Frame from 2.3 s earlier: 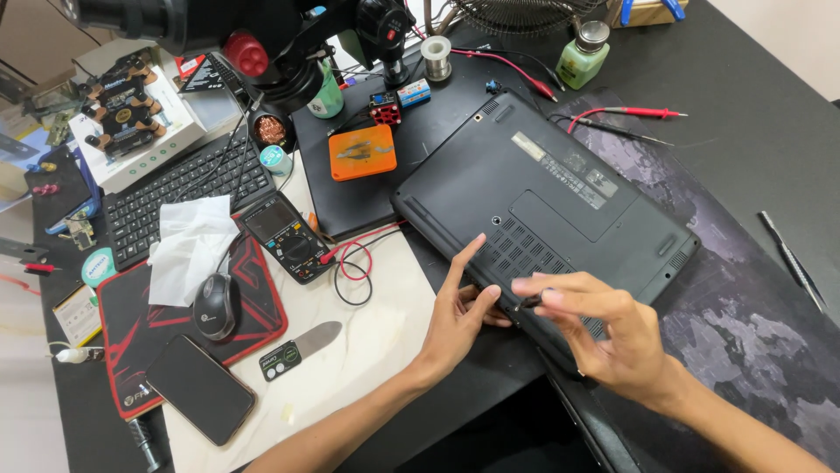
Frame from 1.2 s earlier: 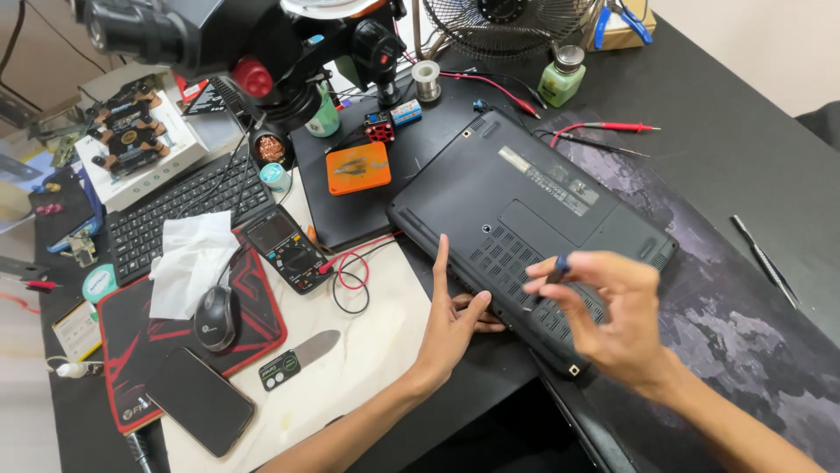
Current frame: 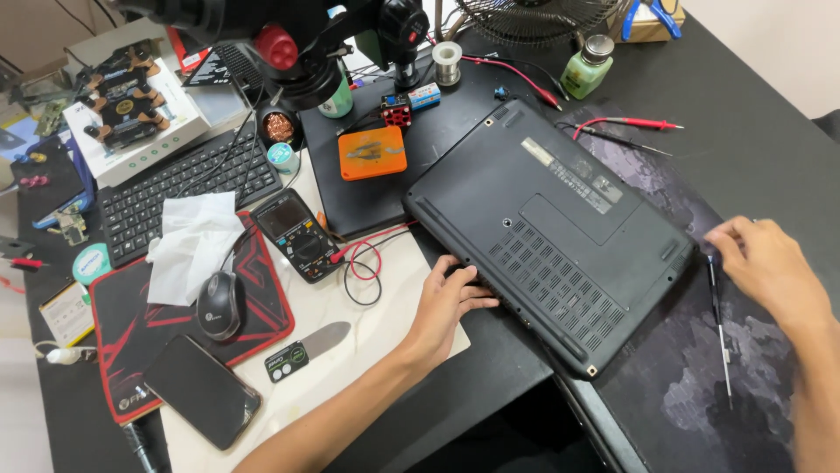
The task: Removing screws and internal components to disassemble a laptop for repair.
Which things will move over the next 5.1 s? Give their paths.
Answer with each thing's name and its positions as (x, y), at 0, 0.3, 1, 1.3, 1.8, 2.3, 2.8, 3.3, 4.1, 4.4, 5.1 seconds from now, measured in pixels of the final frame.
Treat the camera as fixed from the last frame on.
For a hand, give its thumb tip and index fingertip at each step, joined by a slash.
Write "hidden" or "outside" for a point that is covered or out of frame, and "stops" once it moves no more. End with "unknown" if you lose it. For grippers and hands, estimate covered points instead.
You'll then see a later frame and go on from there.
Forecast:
black Acer laptop: (549, 236) (559, 253) (645, 244) outside outside outside outside outside outside outside outside
left hand: (470, 268)/(477, 263) (486, 281)/(500, 270) (481, 258)/(525, 286) (670, 255)/(721, 271) outside outside outside outside outside outside outside
right hand: (716, 239)/(720, 236) (639, 213)/(645, 214) (744, 192)/(770, 206) outside outside outside outside outside outside outside outside

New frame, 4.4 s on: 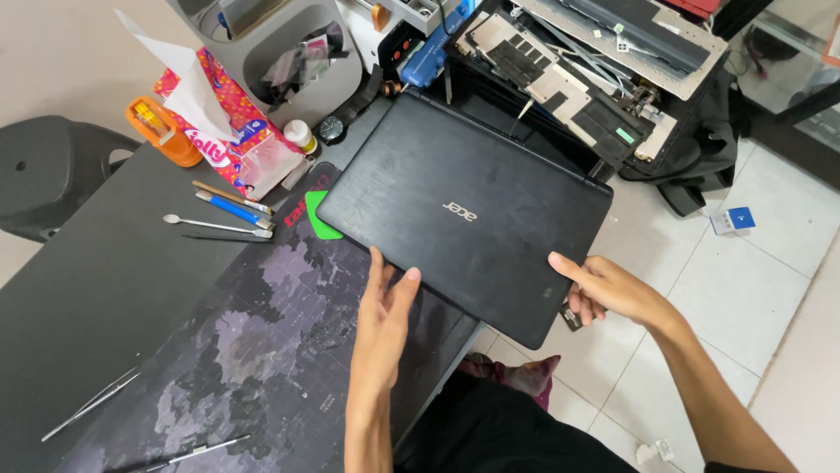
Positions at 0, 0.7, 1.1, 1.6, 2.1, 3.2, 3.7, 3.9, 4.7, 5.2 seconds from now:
black Acer laptop: (466, 217) (456, 238) stops
open laptop chassis: (584, 68) (584, 68) (584, 68) (590, 52) (588, 53) (585, 53) (584, 52) (589, 48) (593, 69) (593, 80)
long black and blue laptop battery: (637, 26) (637, 26) (637, 26) outside outside outside outside outside (619, 6) (625, 19)
silver-backed laptop keyboard: (626, 42) (626, 42) (626, 42) (609, 9) (608, 14) (596, 13) (599, 11) (604, 6) (611, 26) (618, 38)
metal hinge brackets: (577, 56) (577, 56) (577, 56) (584, 45) (583, 47) (572, 43) (569, 45) (573, 43) (579, 60) (584, 73)
black and silver palmrest panel: (554, 88) (554, 88) (554, 88) (549, 91) (551, 94) (555, 82) (550, 92) (552, 91) (557, 110) (560, 116)
left hand: (412, 274)/(375, 253) (416, 304)/(399, 270) (507, 169)/(520, 160) (543, 112)/(543, 118) (544, 113)/(552, 110) (567, 116)/(543, 91) (565, 121)/(546, 99) (566, 122)/(548, 99) (554, 113)/(557, 107) (554, 114)/(560, 111)
right hand: (558, 257)/(579, 308) (579, 215)/(608, 236) outside outside outside outside/(632, 2) outside outside (607, 5)/(628, 9) (618, 3)/(639, 12)

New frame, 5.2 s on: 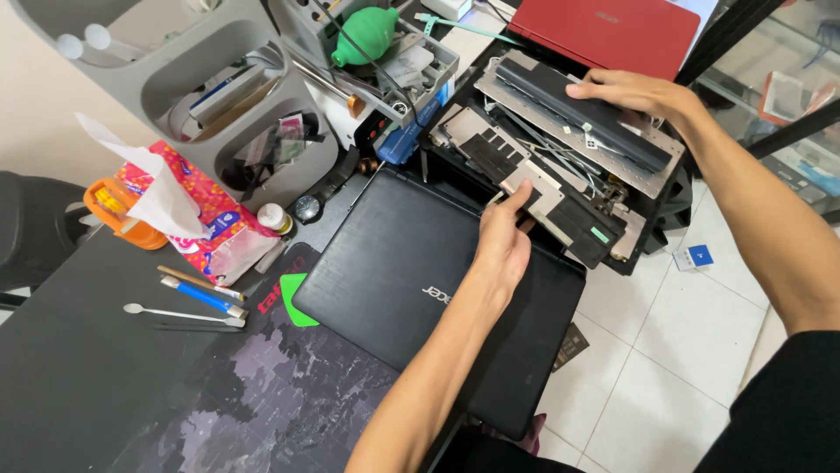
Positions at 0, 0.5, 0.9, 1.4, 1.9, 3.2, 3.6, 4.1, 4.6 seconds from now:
open laptop chassis: (558, 155) (580, 177) (603, 206) (622, 273) (461, 354) outside outside outside outside
long black and blue laptop battery: (583, 113) (607, 136) (640, 163) (657, 237) (477, 332) outside outside outside outside
silver-backed laptop keyboard: (577, 126) (600, 148) (631, 172) (649, 240) (483, 329) outside outside outside outside
metal hinge brackets: (551, 151) (571, 168) (596, 194) (616, 256) (460, 344) outside outside outside outside
black and silver palmrest panel: (532, 184) (552, 197) (573, 219) (587, 283) (416, 376) outside outside outside outside
left hand: (527, 182)/(530, 178) (545, 208)/(542, 194) (569, 236)/(571, 222) (584, 306)/(588, 291) (408, 421)/(388, 408) outside outside outside outside
right hand: (570, 92)/(586, 98) (595, 110)/(598, 107) (632, 127)/(636, 120) (656, 187)/(653, 191) (480, 248)/(502, 254) outside outside outside outside

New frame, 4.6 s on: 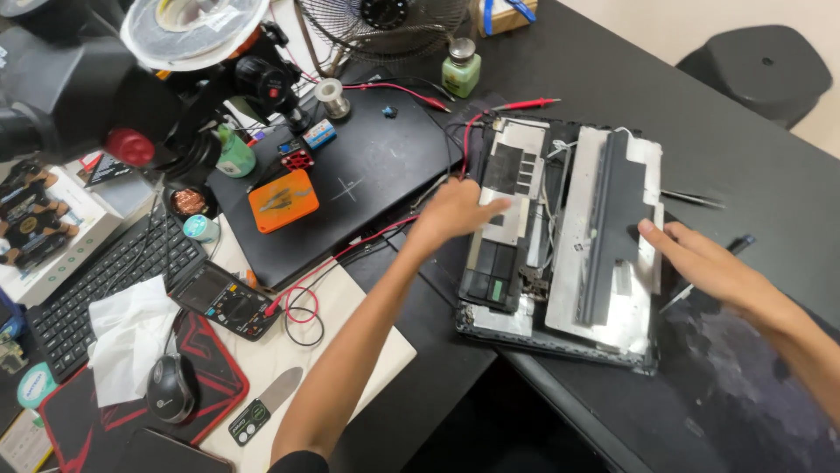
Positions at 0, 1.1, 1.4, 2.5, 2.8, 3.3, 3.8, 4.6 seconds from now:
open laptop chassis: (562, 239) (592, 266) stops
long black and blue laptop battery: (609, 226) (683, 231) stops
silver-backed laptop keyboard: (604, 240) (649, 259) stops
left hand: (506, 208)/(477, 209) outside outside outside outside outside outside outside
right hand: (649, 226)/(649, 247) outside outside outside outside outside outside outside

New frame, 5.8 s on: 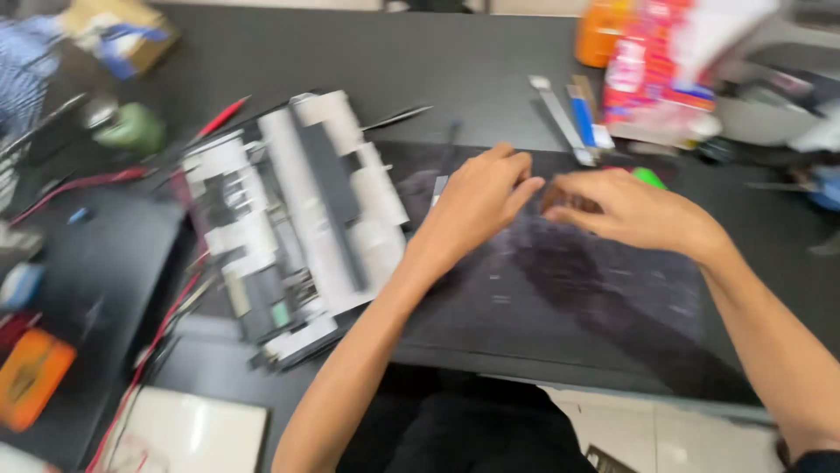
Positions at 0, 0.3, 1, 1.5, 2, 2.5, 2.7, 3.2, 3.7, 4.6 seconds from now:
long black and blue laptop battery: (328, 191) (328, 191) (349, 205) (325, 225) (307, 232) (228, 209) (224, 202) (255, 67) (327, 49) (322, 59)
left hand: (538, 182)/(520, 181) (288, 224)/(267, 247) (230, 230)/(223, 241) (240, 215)/(233, 187) (192, 228)/(191, 208) (135, 220)/(142, 225) (138, 217)/(149, 219) (219, 211)/(235, 190) (261, 213)/(271, 197) (272, 217)/(277, 202)
right hand: (555, 213)/(557, 207) (310, 158)/(319, 128) (312, 192)/(317, 127) (292, 233)/(234, 174) (262, 206)/(240, 207) (281, 237)/(259, 169) (274, 225)/(252, 164) (294, 102)/(283, 52) (332, 76)/(336, 39) (332, 179)/(347, 119)

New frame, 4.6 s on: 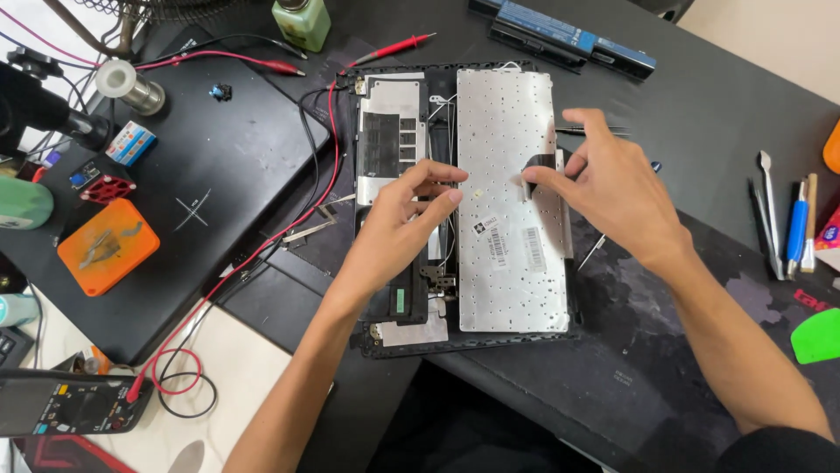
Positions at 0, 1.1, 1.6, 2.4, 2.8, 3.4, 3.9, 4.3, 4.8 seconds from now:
silver-backed laptop keyboard: (511, 201) (680, 147) (704, 144) (722, 143) (722, 143) (722, 143) hidden hidden hidden
metal hinge brackets: (446, 197) (446, 197) (440, 180) (540, 73) (647, 80) (594, 101) (572, 122) stops
black and silver palmrest panel: (392, 197) (392, 197) (392, 197) (392, 197) (392, 197) (400, 199) (375, 189) (283, 225) (275, 155)
left hand: (458, 198)/(464, 182) (462, 197)/(457, 174) (450, 212)/(457, 171) (585, 111)/(587, 54) (449, 183)/(428, 144) (427, 215)/(373, 169) (330, 182)/(300, 133) (246, 210)/(241, 186) (196, 193)/(172, 180)
right hand: (527, 181)/(569, 121) (698, 87)/(691, 75) (746, 92)/(748, 85) (600, 151)/(582, 112) (669, 110)/(657, 110) (597, 137)/(619, 109) (437, 230)/(410, 183) (323, 229)/(277, 234) (300, 156)/(279, 152)

